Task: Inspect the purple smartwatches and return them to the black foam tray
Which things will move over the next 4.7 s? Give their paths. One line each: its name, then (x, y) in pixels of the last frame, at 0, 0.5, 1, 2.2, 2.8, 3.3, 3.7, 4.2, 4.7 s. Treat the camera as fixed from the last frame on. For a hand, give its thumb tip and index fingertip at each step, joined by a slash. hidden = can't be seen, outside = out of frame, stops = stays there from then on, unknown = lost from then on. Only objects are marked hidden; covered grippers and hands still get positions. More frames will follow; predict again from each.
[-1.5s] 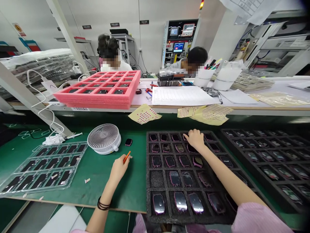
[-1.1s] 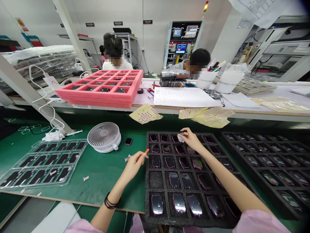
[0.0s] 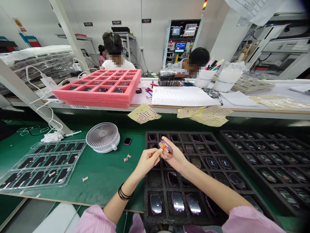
orange pry tool: (163, 148) (156, 145) hidden (163, 145) (163, 146) (164, 147) (160, 144) (134, 152) (126, 153)
purple smartwatch: (167, 146) (165, 148) (188, 135) stops
purple smartwatch: (196, 138) (196, 138) hidden (170, 143) (171, 143) (171, 145) (172, 146) (199, 135) (199, 138)
left hand: (163, 149)/(163, 159) (162, 147)/(157, 154) unknown
right hand: (163, 138)/(165, 145) (166, 139)/(165, 140) (186, 132)/(186, 133) (164, 134)/(166, 138) (164, 134)/(166, 140) (163, 137)/(164, 142) (164, 139)/(165, 140) (194, 130)/(195, 132) (201, 132)/(208, 136)

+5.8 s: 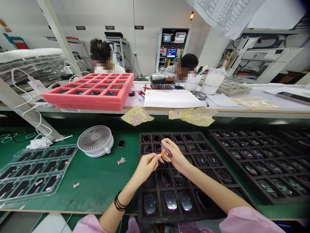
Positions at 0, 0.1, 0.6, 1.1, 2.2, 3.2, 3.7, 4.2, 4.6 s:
orange pry tool: (162, 153) (161, 153) (158, 150) (128, 155) (160, 157) (163, 156) (158, 155) (119, 157) (127, 154)
purple smartwatch: (166, 150) (166, 150) (166, 149) (195, 131) (196, 136) stops
purple smartwatch: (203, 147) (203, 147) (203, 147) (203, 147) (173, 149) (166, 153) (165, 155) (201, 142) (202, 143)
left hand: (161, 154)/(163, 164) (160, 154)/(161, 163) (158, 151)/(160, 161) (133, 155)/(128, 163) (157, 158)/(159, 165) (164, 157)/(164, 167) (165, 156)/(163, 162) (122, 158)/(118, 164) (128, 155)/(130, 156)
right hand: (162, 142)/(163, 145) (162, 142)/(163, 145) (162, 142)/(166, 150) (189, 128)/(191, 130) (169, 142)/(169, 144) (161, 145)/(162, 148) (161, 147)/(161, 149) (197, 139)/(201, 143) (188, 143)/(195, 146)

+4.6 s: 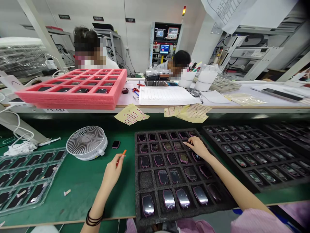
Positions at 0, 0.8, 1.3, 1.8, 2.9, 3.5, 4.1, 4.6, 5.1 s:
orange pry tool: (123, 155) (164, 157) (164, 158) (164, 157) (114, 161) (131, 156) (161, 157) (161, 158) (145, 155)
purple smartwatch: (187, 144) (170, 153) (169, 155) (169, 156) hidden (189, 146) stops
purple smartwatch: (177, 146) (177, 146) (177, 146) (177, 146) (177, 146) (178, 145) (166, 155) (166, 156) (169, 152)
left hand: (123, 157)/(125, 158) (163, 159)/(164, 169) (163, 159)/(164, 170) (163, 159)/(163, 169) (117, 161)/(113, 169) (131, 159)/(132, 164) (160, 160)/(162, 169) (161, 160)/(161, 168) (153, 156)/(148, 165)
right hand: (184, 141)/(190, 144) (166, 145)/(167, 149) (165, 146)/(166, 150) (164, 147)/(167, 153) (187, 141)/(186, 135) (173, 142)/(176, 143) (161, 147)/(162, 150) (161, 148)/(164, 153) (166, 146)/(165, 147)

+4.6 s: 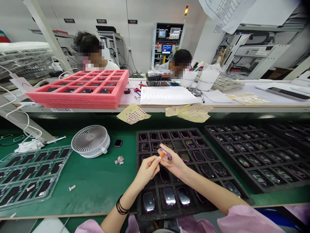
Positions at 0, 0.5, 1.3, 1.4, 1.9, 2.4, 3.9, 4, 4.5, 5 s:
orange pry tool: (161, 155) (146, 152) (120, 157) (120, 156) (143, 153) (159, 155) (150, 153) (139, 151) (129, 152) (127, 153)
purple smartwatch: (165, 153) (169, 149) (180, 143) stops
purple smartwatch: (168, 146) (168, 146) (168, 146) (168, 146) (164, 147) (164, 155) (160, 152) (167, 144) stops
left hand: (161, 157)/(162, 166) (153, 153)/(149, 162) (121, 158)/(120, 164) (121, 158)/(120, 163) (143, 155)/(145, 162) (158, 155)/(160, 165) (155, 153)/(150, 161) (145, 151)/(141, 159) (133, 153)/(130, 161) (131, 153)/(128, 162)
right hand: (161, 146)/(164, 151) (166, 144)/(166, 145) (178, 141)/(177, 143) (175, 142)/(175, 142) (161, 141)/(162, 141) (156, 141)/(155, 145) (157, 139)/(156, 141) (163, 134)/(161, 136) (171, 140)/(169, 136) (171, 146)/(167, 138)

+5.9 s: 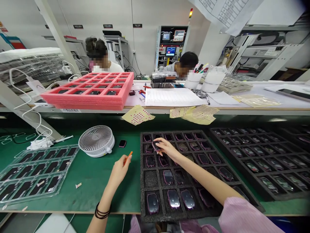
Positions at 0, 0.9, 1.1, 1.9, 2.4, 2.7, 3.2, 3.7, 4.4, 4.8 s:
orange pry tool: (130, 155) (155, 152) (155, 152) (123, 157) (135, 154) (147, 152) (148, 152) (149, 150) (144, 148) (125, 153)
purple smartwatch: (149, 148) (149, 148) (149, 148) (149, 148) (148, 148) (149, 149) (152, 149) (153, 149) (151, 150) (153, 143)
left hand: (133, 156)/(130, 164) (156, 154)/(156, 162) (155, 153)/(155, 161) (126, 157)/(124, 163) (136, 154)/(136, 158) (147, 153)/(148, 159) (149, 152)/(150, 160) (150, 152)/(150, 159) (149, 148)/(145, 156) (131, 152)/(127, 160)
right hand: (155, 144)/(154, 142) (155, 143)/(157, 149) (155, 142)/(158, 150) (156, 147)/(155, 146) (144, 151)/(148, 147) (147, 144)/(148, 146) (148, 142)/(150, 145) (149, 141)/(153, 149) (149, 145)/(148, 146) (151, 141)/(151, 139)

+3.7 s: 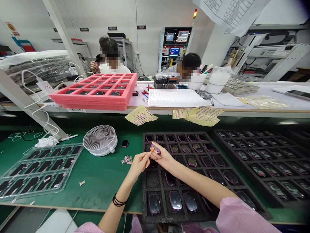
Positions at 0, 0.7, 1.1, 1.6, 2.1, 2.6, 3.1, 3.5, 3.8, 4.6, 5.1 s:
orange pry tool: (151, 150) (146, 148) (128, 152) (127, 157) (125, 158) (127, 158) (150, 154) (153, 154) (154, 154) (137, 151) (128, 157)
purple smartwatch: (153, 163) (153, 163) (153, 163) (153, 163) (153, 163) (153, 161) (156, 151) (156, 152) (157, 152) (157, 150) (153, 162)
left hand: (152, 152)/(153, 160) (151, 148)/(148, 156) (134, 152)/(129, 160) (131, 157)/(128, 164) (128, 159)/(125, 165) (129, 159)/(126, 165) (148, 157)/(150, 163) (153, 156)/(153, 164) (154, 155)/(155, 163) (143, 152)/(137, 161) (131, 157)/(128, 165)
right hand: (152, 141)/(156, 149) (151, 145)/(151, 146) (153, 142)/(154, 140) (151, 154)/(153, 154) (148, 163)/(150, 159) (149, 167)/(152, 161) (153, 145)/(153, 149) (153, 144)/(154, 149) (153, 144)/(156, 151) (154, 148)/(154, 146) (165, 155)/(167, 154)

